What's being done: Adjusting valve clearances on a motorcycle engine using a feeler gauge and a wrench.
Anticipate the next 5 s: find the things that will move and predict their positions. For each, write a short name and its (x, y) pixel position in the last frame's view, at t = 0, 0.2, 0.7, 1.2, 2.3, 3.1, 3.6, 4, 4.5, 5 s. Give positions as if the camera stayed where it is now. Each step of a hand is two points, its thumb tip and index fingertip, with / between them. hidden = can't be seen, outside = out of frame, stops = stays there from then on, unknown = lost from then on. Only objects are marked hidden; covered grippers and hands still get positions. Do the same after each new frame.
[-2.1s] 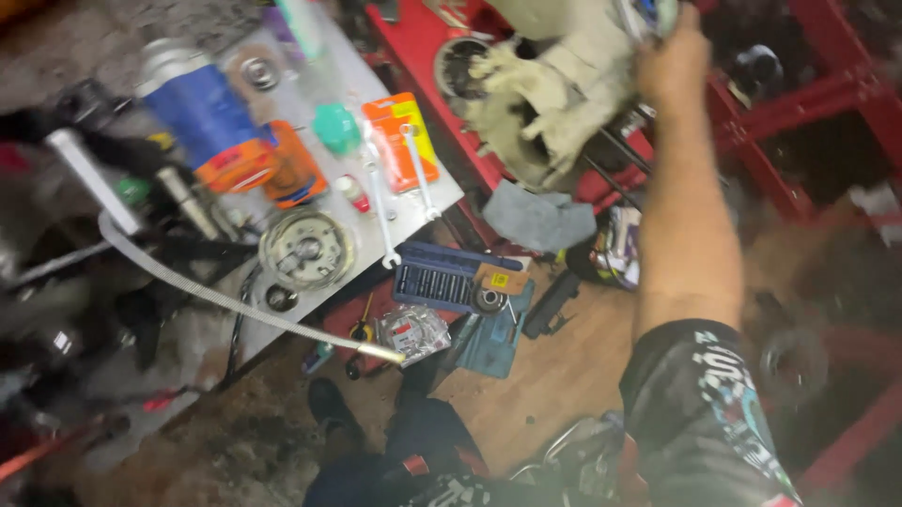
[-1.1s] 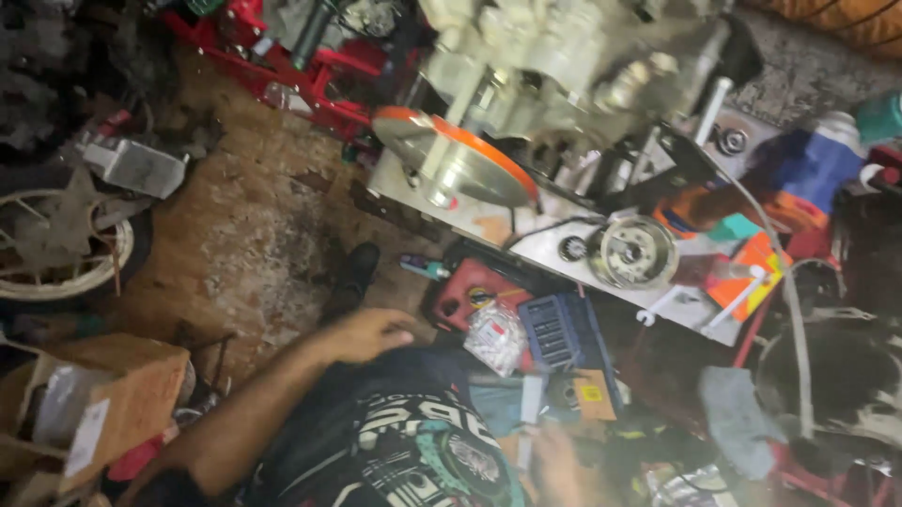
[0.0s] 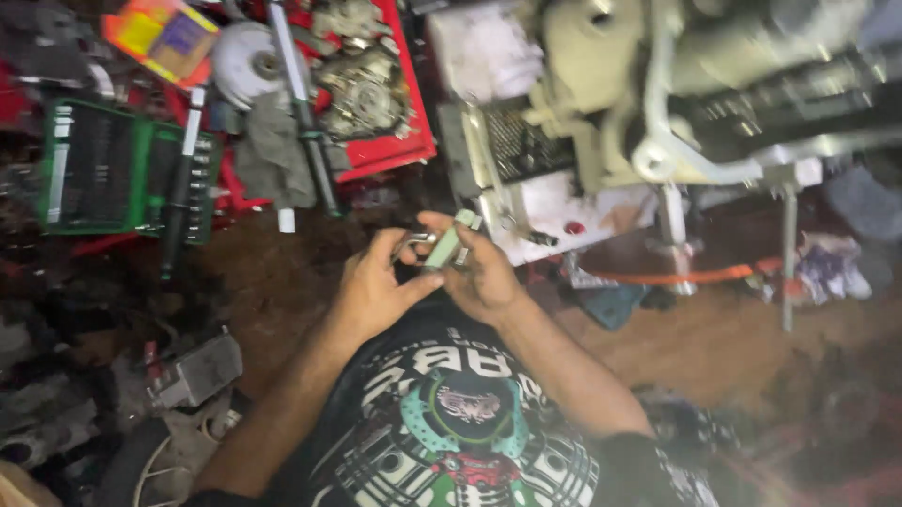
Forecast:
folding steel feeler gauge: (448, 242) (448, 266) (483, 318) (462, 304) (393, 274) (405, 288) (434, 297) (443, 296) (418, 306) (389, 318)
silver offset ring wrench: (414, 238) (344, 319) (455, 336) (429, 323) (381, 269) (381, 294) (348, 349) (345, 353) (313, 367) (326, 348)
T-shaped valve adjusting tool: (464, 255) (466, 277) (524, 284) (512, 278) (499, 268) (503, 250) (498, 266) (510, 281) (487, 294) (467, 319)
left hand: (435, 283)/(407, 241) (447, 292)/(428, 269) (466, 343)/(468, 346) (432, 331)/(431, 322) (418, 274)/(418, 283) (395, 299)/(401, 296) (412, 333)/(412, 288) (409, 329)/(409, 296) (374, 344)/(373, 312) (352, 324)/(331, 275)
right hand: (456, 230)/(420, 215) (462, 249)/(434, 237) (500, 294)/(482, 288) (477, 295)/(464, 268) (468, 270)/(445, 255) (463, 261)/(444, 241) (458, 269)/(437, 256) (468, 281)/(449, 244) (460, 305)/(437, 298) (428, 333)/(432, 346)

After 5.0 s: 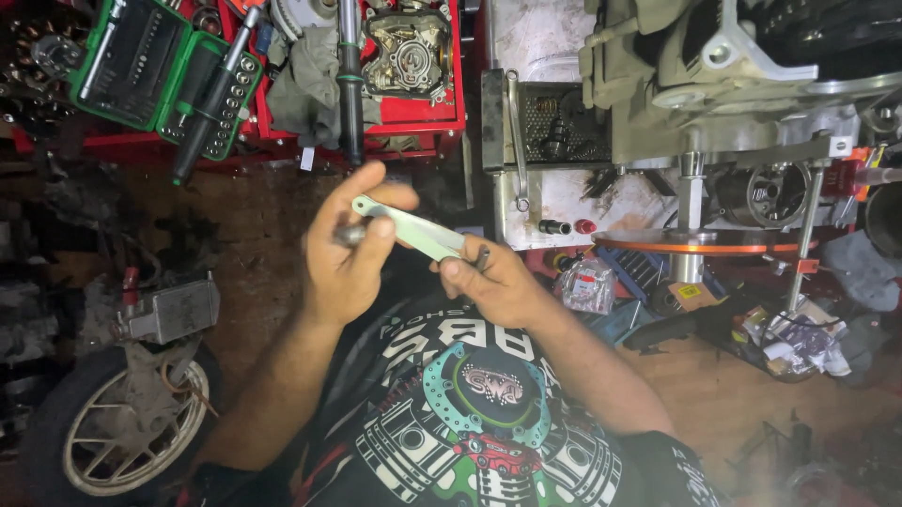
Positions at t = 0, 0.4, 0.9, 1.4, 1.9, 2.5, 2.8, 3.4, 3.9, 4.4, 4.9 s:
folding steel feeler gauge: (411, 231) (431, 258) (427, 249) (454, 236) (445, 224) (449, 232) (465, 236) (473, 235) (469, 252) (464, 210) (498, 186)
silver offset ring wrench: (350, 234) (412, 251) (403, 266) (410, 241) (397, 232) (416, 248) (429, 260) (441, 267) (435, 252) (449, 205) (445, 161)
T-shaped valve adjusting tool: (482, 259) (519, 228) (544, 205) (549, 211) (541, 224) (541, 235) (548, 226) (563, 260) (532, 271) (503, 226) (523, 222)
left hand: (380, 216)/(371, 163) (425, 244)/(426, 176) (430, 267)/(457, 242) (453, 245)/(459, 271) (450, 247)/(432, 266) (449, 256)/(441, 271) (462, 262)/(450, 276) (462, 272)/(447, 279) (474, 229)/(453, 252) (498, 199)/(490, 193) (479, 188)/(478, 160)
right hand: (443, 263)/(441, 281) (484, 220)/(465, 232) (497, 195)/(487, 211) (500, 198)/(493, 166) (493, 221)/(495, 164) (486, 242)/(491, 232) (499, 223)/(508, 221) (513, 233)/(516, 231) (500, 256)/(496, 229) (470, 227)/(478, 152) (501, 207)/(495, 168)

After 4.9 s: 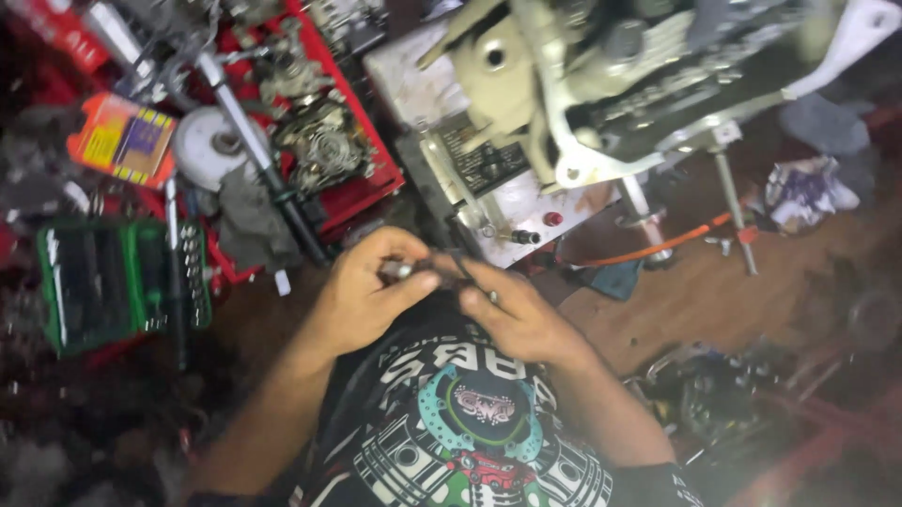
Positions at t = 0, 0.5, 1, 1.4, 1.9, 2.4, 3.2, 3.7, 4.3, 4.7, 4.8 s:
folding steel feeler gauge: (451, 269) (449, 257) (442, 303) (500, 374) (741, 166) (773, 182) (866, 229) (793, 228) outside outside outside
silver offset ring wrench: (396, 269) (422, 306) (369, 338) (467, 347) (780, 201) (738, 117) (810, 160) (810, 160) hidden hidden hidden
T-shaped valve adjusting tool: (488, 293) (505, 286) (521, 279) (420, 307) (430, 303) (433, 306) (504, 248) (514, 259) outside outside outside
left hand: (436, 276)/(424, 251) (464, 307)/(456, 288) (409, 302)/(401, 293) (428, 332)/(414, 323) (447, 332)/(428, 303) (440, 313)/(430, 312) (488, 269)/(482, 245) (515, 276)/(496, 248) outside outside outside
right hand: (462, 291)/(441, 255) (461, 299)/(459, 239) (501, 335)/(488, 257) (529, 350)/(525, 334) (753, 205)/(749, 202) (744, 142)/(741, 138) (873, 251)/(888, 222) (819, 260)/(835, 199) outside outside outside

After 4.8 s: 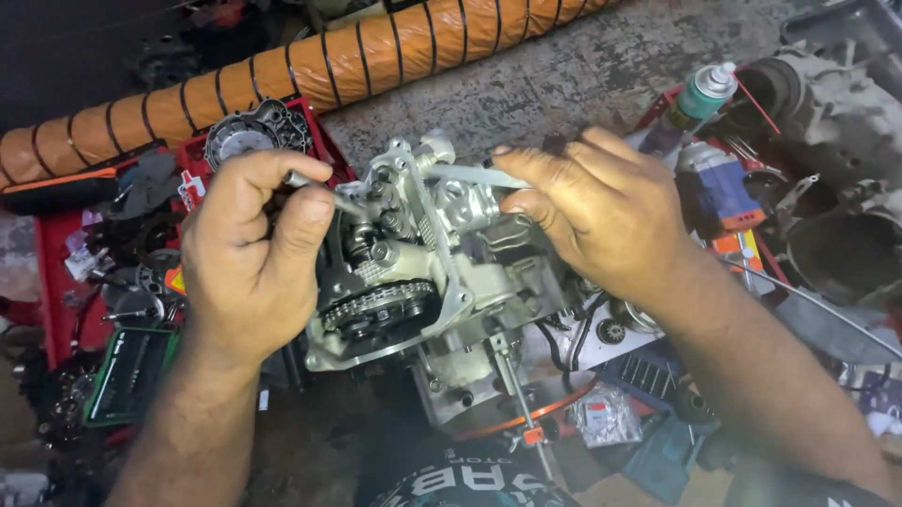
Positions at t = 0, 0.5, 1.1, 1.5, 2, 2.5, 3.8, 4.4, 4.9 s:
folding steel feeler gauge: (486, 176) (472, 173) (426, 190) (422, 195) (425, 196) (431, 196) (434, 192) (434, 197) (440, 197)
T-shaped valve adjusting tool: (331, 196) (349, 186) (359, 167) (355, 174) (363, 176) (370, 197) (377, 174) (365, 203) (368, 176)
left hand: (316, 194)/(315, 172) (338, 186)/(326, 163) (346, 157)/(332, 143) (343, 164)/(334, 152) (352, 160)/(337, 151) (391, 161)/(332, 176) (383, 165)/(340, 158) (369, 171)/(318, 172) (363, 180)/(361, 151)
right hand: (500, 200)/(504, 152) (501, 189)/(498, 159) (473, 187)/(489, 208) (451, 196)/(456, 195) (452, 196)/(461, 197) (455, 198)/(468, 200) (454, 192)/(474, 198) (458, 198)/(481, 206) (462, 194)/(481, 198)

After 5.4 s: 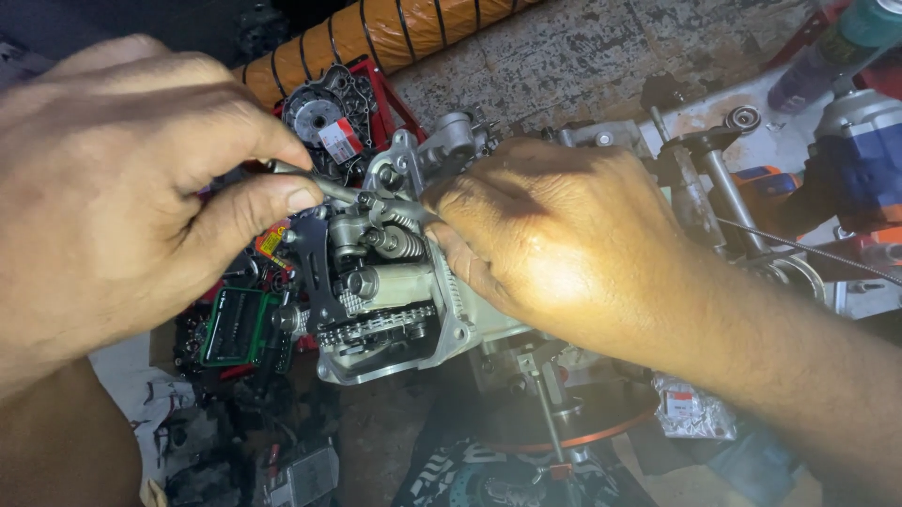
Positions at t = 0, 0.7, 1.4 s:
T-shaped valve adjusting tool: (324, 184) (365, 195) (343, 181)
left hand: (318, 185)/(302, 157) (344, 167)/(255, 197) (316, 199)/(314, 175)

